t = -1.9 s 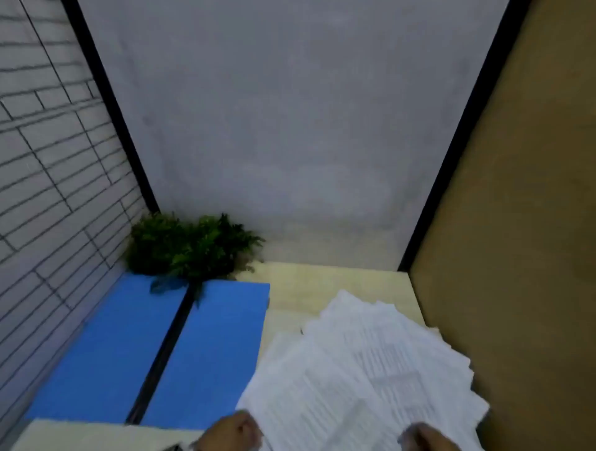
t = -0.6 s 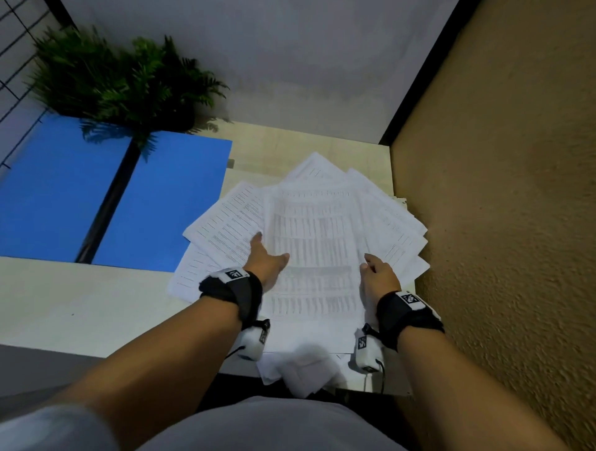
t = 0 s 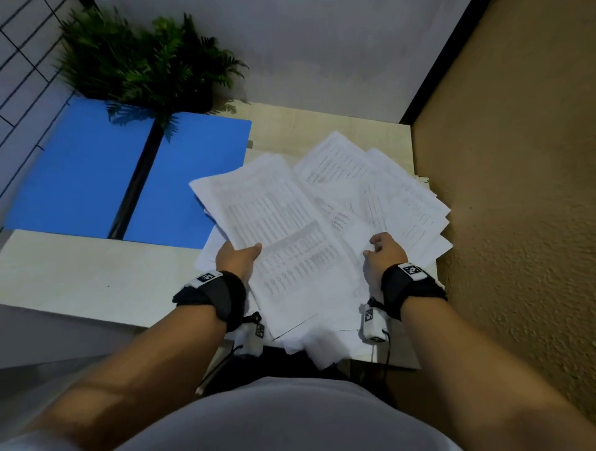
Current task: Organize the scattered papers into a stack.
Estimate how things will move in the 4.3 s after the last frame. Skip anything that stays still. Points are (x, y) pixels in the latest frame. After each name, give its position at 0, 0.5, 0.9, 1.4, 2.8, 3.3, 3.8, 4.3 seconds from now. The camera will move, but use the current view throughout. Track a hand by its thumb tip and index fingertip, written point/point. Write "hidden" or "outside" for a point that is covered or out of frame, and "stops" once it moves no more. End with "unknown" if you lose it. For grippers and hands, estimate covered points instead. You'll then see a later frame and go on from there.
stack of printed papers: (277, 242) (275, 237) (265, 255) (285, 259) (316, 261) (311, 245) (282, 264) (285, 269)
left hand: (260, 244)/(248, 239) (243, 245)/(227, 242) (235, 249)/(225, 254) (256, 266)/(255, 256) (279, 240)/(270, 234) (275, 233)/(274, 225) (245, 250)/(246, 243) (251, 249)/(253, 244)
right hand: (367, 253)/(370, 244) (366, 261)/(368, 265) (388, 257)/(395, 256) (407, 213)/(398, 213) (374, 226)/(373, 235) (360, 229)/(362, 230) (329, 231)/(371, 242) (364, 212)/(361, 220)

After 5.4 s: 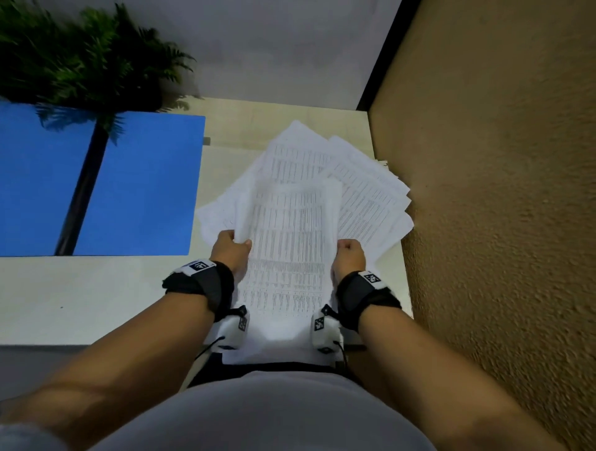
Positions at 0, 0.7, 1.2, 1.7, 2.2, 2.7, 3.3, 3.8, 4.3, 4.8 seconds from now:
stack of printed papers: (289, 260) (265, 239) (306, 245) (318, 248) (273, 239) (258, 245) (260, 236) (250, 238) (258, 251) (263, 254)
bunch of printed sheets: hidden hidden hidden hidden hidden (358, 183) (353, 202) (335, 228) (357, 205) (457, 116)
left hand: (248, 240)/(240, 237) (219, 237)/(218, 233) (265, 230)/(260, 220) (293, 243)/(282, 216) (239, 235)/(236, 232) (224, 251)/(219, 239) (228, 247)/(221, 232) (212, 252)/(199, 231) (223, 258)/(209, 237) (231, 263)/(198, 209)
right hand: (341, 242)/(334, 241) (364, 241)/(380, 239) (366, 248)/(377, 235) (364, 247)/(374, 234) (357, 235)/(366, 238) (385, 234)/(378, 234) (330, 262)/(346, 260) (362, 253)/(372, 250) (397, 221)/(395, 221) (531, 152)/(524, 160)

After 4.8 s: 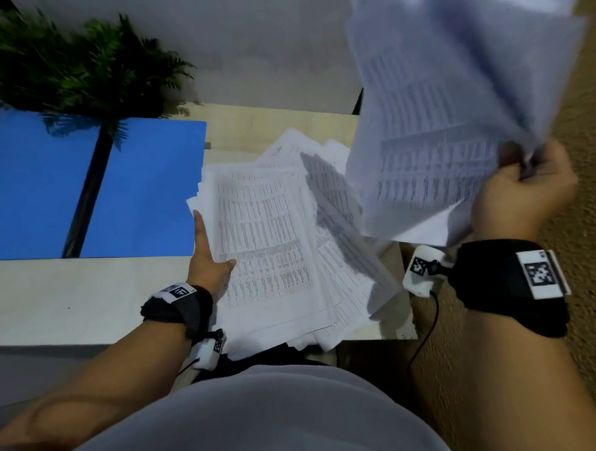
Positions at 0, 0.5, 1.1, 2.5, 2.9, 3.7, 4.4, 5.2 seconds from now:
stack of printed papers: (265, 253) (264, 265) (268, 252) (267, 251) (265, 257) (268, 266) (286, 267) (273, 262)
bunch of printed sheets: (447, 116) (287, 231) hidden hidden hidden hidden hidden hidden
bunch of printed sheets: hidden hidden hidden (373, 158) (365, 153) (306, 258) (303, 270) hidden
left hand: (233, 262)/(201, 210) (241, 247)/(240, 255) (246, 251)/(219, 230) (233, 262)/(229, 242) (239, 242)/(223, 231) (223, 248)/(226, 236) (232, 237)/(232, 247) (242, 245)/(226, 245)
right hand: (516, 149)/(510, 155) (335, 232)/(331, 231) (313, 248)/(312, 246) (428, 197)/(424, 196) (423, 179)/(427, 166) (342, 210)/(346, 211) (339, 204)/(342, 217) (309, 231)/(321, 227)

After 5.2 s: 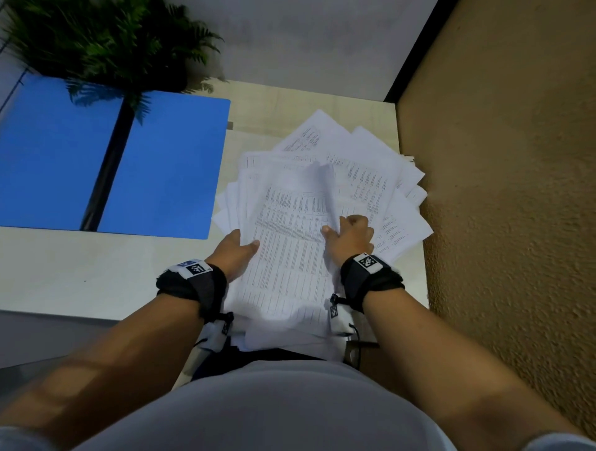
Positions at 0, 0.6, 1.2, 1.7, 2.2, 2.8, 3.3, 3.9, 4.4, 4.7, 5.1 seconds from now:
stack of printed papers: (289, 253) (281, 245) (278, 243) (280, 245) (284, 244) (280, 249) (266, 238) (271, 229) (286, 243) (277, 246) (273, 252)
bunch of printed sheets: hidden (363, 194) (389, 208) (436, 143) (530, 103) (293, 215) hidden hidden hidden hidden hidden
left hand: (259, 234)/(243, 232) (246, 250)/(228, 229) (242, 252)/(234, 235) (243, 253)/(237, 235) (247, 251)/(242, 233) (250, 227)/(230, 224) (230, 237)/(227, 218) (237, 234)/(236, 225) (255, 229)/(251, 226) (243, 251)/(242, 230) (241, 256)/(237, 234)
right hand: (330, 225)/(342, 221) (365, 220)/(391, 223) (385, 247)/(394, 246) (453, 209)/(487, 180) outside (351, 229)/(344, 225) (352, 235)/(377, 217) (368, 249)/(367, 248) (352, 266)/(349, 269) (359, 228)/(376, 224) (366, 213)/(368, 225)

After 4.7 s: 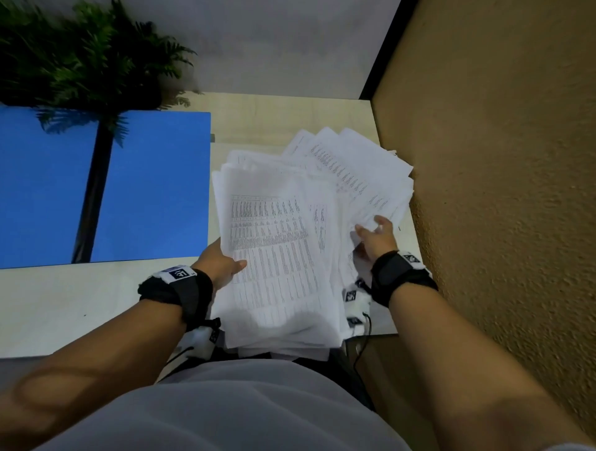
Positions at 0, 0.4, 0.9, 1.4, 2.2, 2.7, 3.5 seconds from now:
stack of printed papers: (277, 253) (274, 259) (275, 259) (282, 256) (269, 252) (280, 251) (307, 239)
bunch of printed sheets: (365, 181) (366, 185) (443, 100) hidden hidden hidden hidden
left hand: (245, 263)/(240, 242) (243, 268)/(236, 246) (245, 254)/(219, 240) (250, 238)/(217, 239) (226, 255)/(220, 250) (242, 257)/(233, 250) (248, 240)/(234, 228)
right hand: (355, 226)/(370, 219) (360, 210)/(362, 222) (482, 130)/(484, 125) (342, 249)/(351, 242) (366, 261)/(359, 258) (359, 253)/(355, 246) (351, 244)/(360, 237)

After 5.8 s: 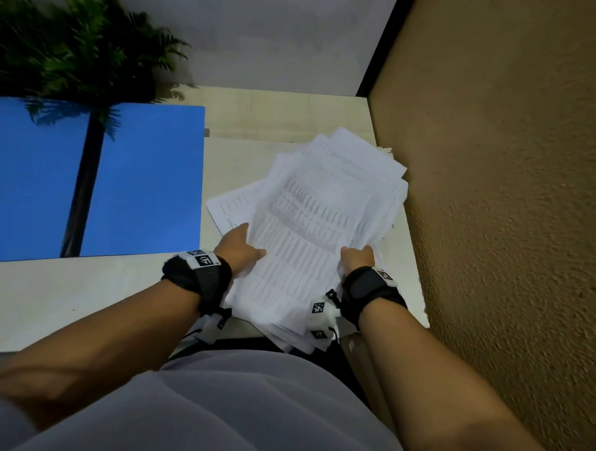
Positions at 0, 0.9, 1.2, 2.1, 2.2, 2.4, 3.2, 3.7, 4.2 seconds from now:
stack of printed papers: (303, 242) (261, 231) (268, 238) (257, 240) (264, 239) (279, 241) (265, 240) (266, 240) (255, 240)
bunch of printed sheets: hidden (380, 176) (444, 109) (330, 207) (323, 226) (308, 237) hidden hidden hidden
bunch of printed sheets: hidden hidden hidden hidden hidden (363, 172) (359, 185) (380, 181) (328, 230)
left hand: (268, 248)/(259, 234) (221, 256)/(221, 238) (235, 271)/(234, 246) (240, 264)/(227, 242) (240, 265)/(228, 241) (251, 268)/(241, 240) (233, 259)/(225, 239) (233, 261)/(232, 242) (239, 230)/(232, 232)
right hand: (346, 247)/(355, 248) (358, 228)/(359, 226) (439, 178)/(445, 166) (367, 223)/(371, 222) (368, 229)/(363, 227) (352, 235)/(346, 227) (329, 243)/(342, 239) (403, 205)/(396, 205) (368, 238)/(370, 221)

